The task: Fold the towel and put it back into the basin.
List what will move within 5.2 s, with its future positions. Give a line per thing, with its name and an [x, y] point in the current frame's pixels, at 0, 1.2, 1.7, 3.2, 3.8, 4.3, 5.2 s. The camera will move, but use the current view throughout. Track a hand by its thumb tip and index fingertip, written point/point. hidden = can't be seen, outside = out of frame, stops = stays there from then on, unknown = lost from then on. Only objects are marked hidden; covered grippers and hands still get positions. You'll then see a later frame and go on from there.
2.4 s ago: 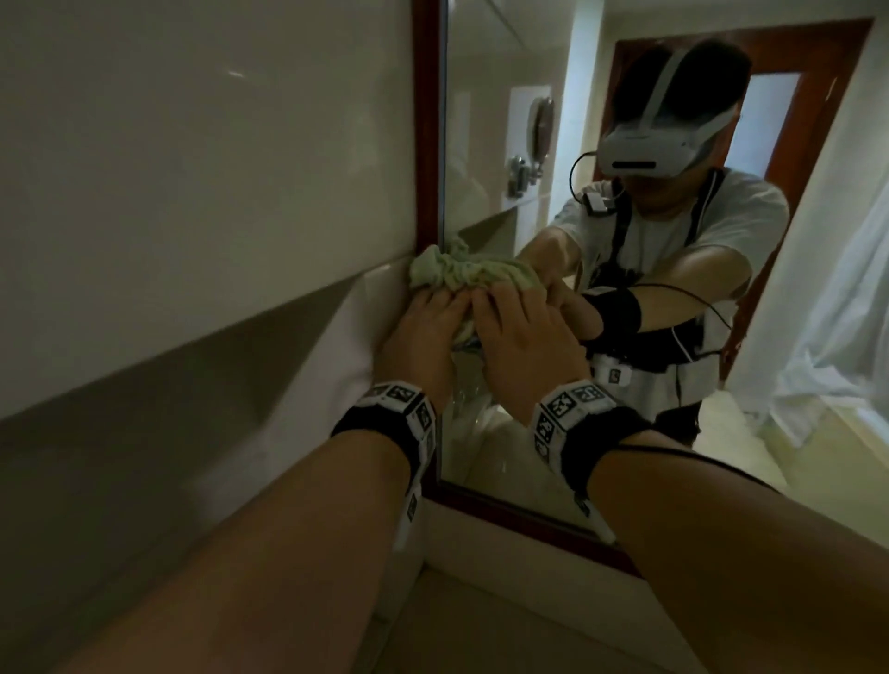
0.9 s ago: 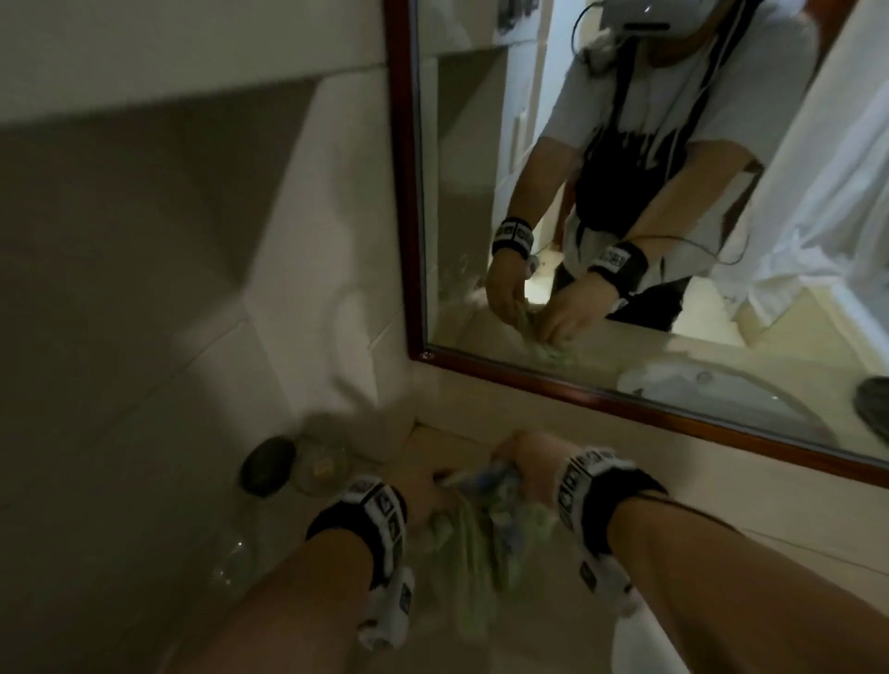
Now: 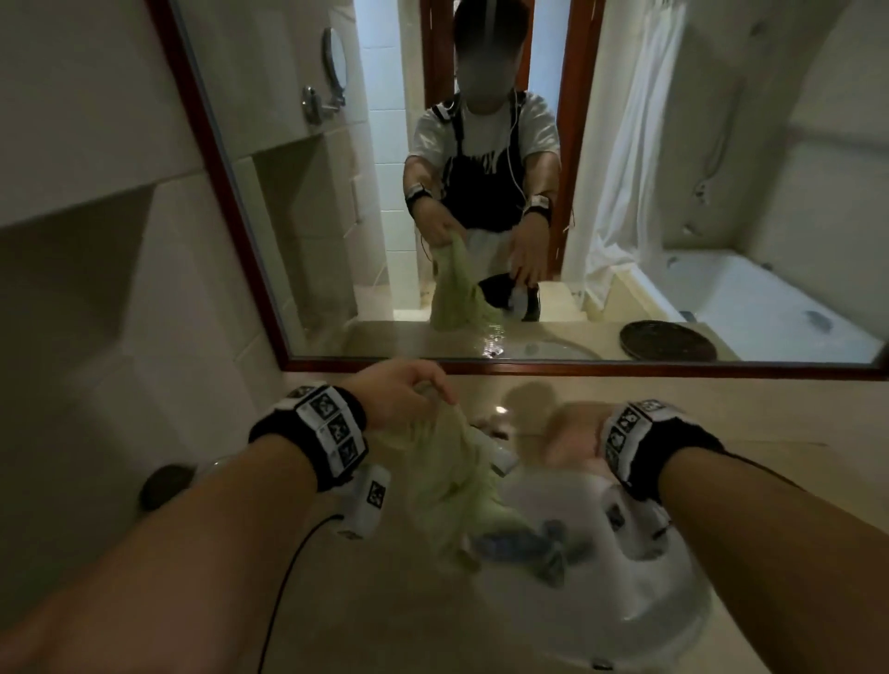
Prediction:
light green towel: [456, 486] [444, 454] [450, 407] [373, 386] [364, 356] [305, 266] [403, 604]
left hand: [438, 407]/[455, 404] [445, 318]/[462, 279] [405, 370]/[396, 353] [345, 360]/[360, 333] [239, 256]/[238, 267] [185, 84]/[179, 100] [213, 634]/[217, 586]
right hand: [532, 469]/[548, 458] [441, 329]/[445, 327] [408, 236]/[412, 231] [343, 254]/[338, 243] [418, 225]/[433, 201] [415, 100]/[424, 83] [524, 443]/[501, 432]

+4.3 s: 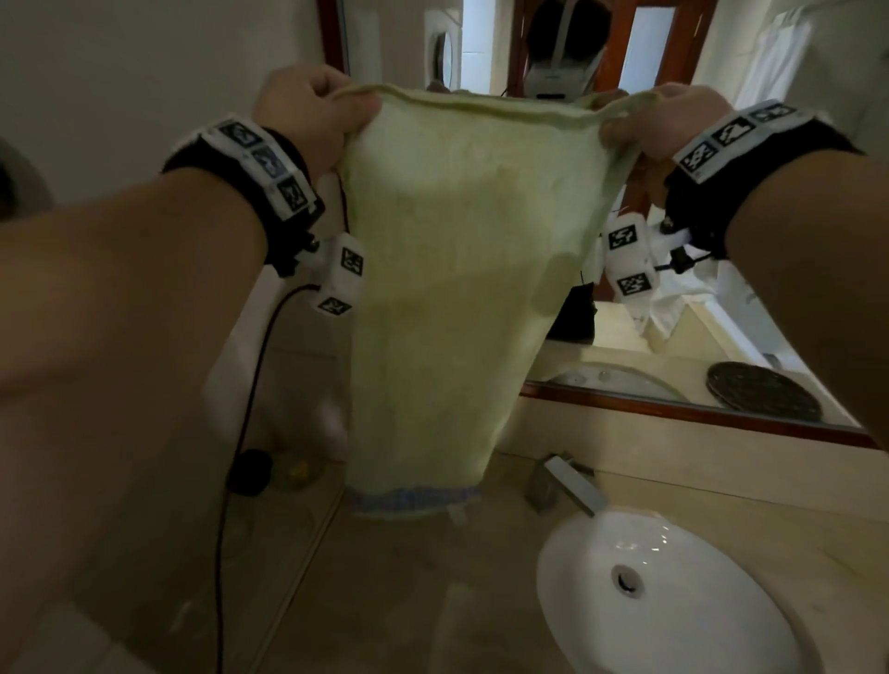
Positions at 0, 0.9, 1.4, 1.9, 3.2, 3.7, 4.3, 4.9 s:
light green towel: [451, 285] outside outside [469, 629] [466, 556] [465, 510] [480, 635] [462, 576]
left hand: [380, 94]/[369, 109] outside/[358, 618] [391, 644]/[386, 648] [372, 513]/[364, 521] [367, 478]/[354, 482] [359, 543]/[353, 536] outside [377, 561]/[367, 585]
right hand: [599, 122]/[615, 105] [704, 519]/[662, 496] [598, 580]/[596, 577] [526, 499]/[524, 496] [532, 460]/[538, 448] [584, 510]/[581, 503] [602, 651]/[591, 646] [537, 560]/[562, 572]

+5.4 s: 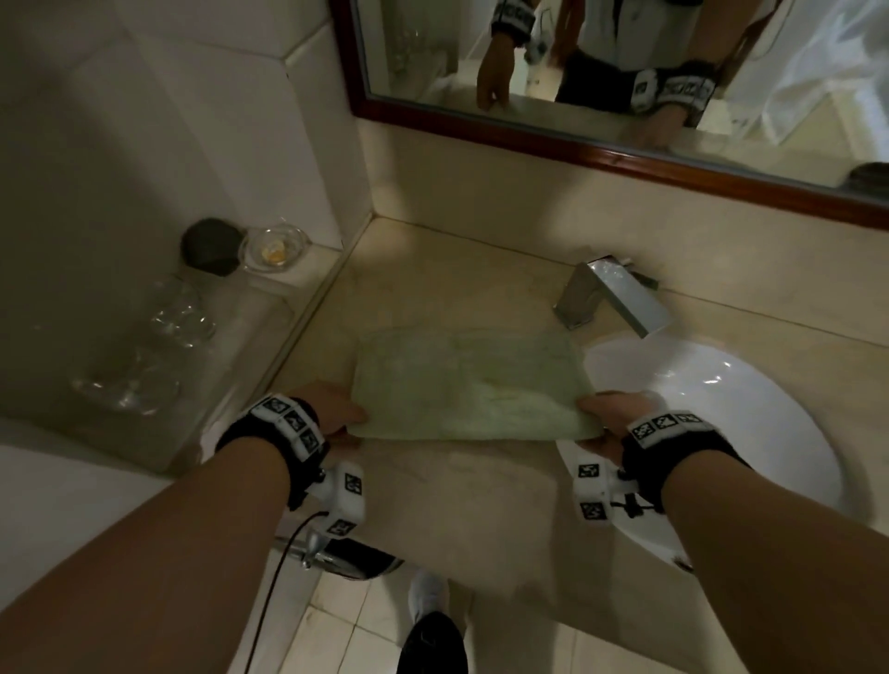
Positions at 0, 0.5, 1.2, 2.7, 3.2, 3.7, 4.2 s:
light green towel: [469, 385] [462, 391] [404, 385] [820, 217] outside outside outside
left hand: [368, 418]/[348, 423] [366, 422]/[350, 424] [364, 408]/[349, 420] [740, 185]/[748, 201] outside outside outside
right hand: [575, 404]/[578, 406] [560, 366]/[561, 365] [448, 392]/[466, 397] outside outside outside outside

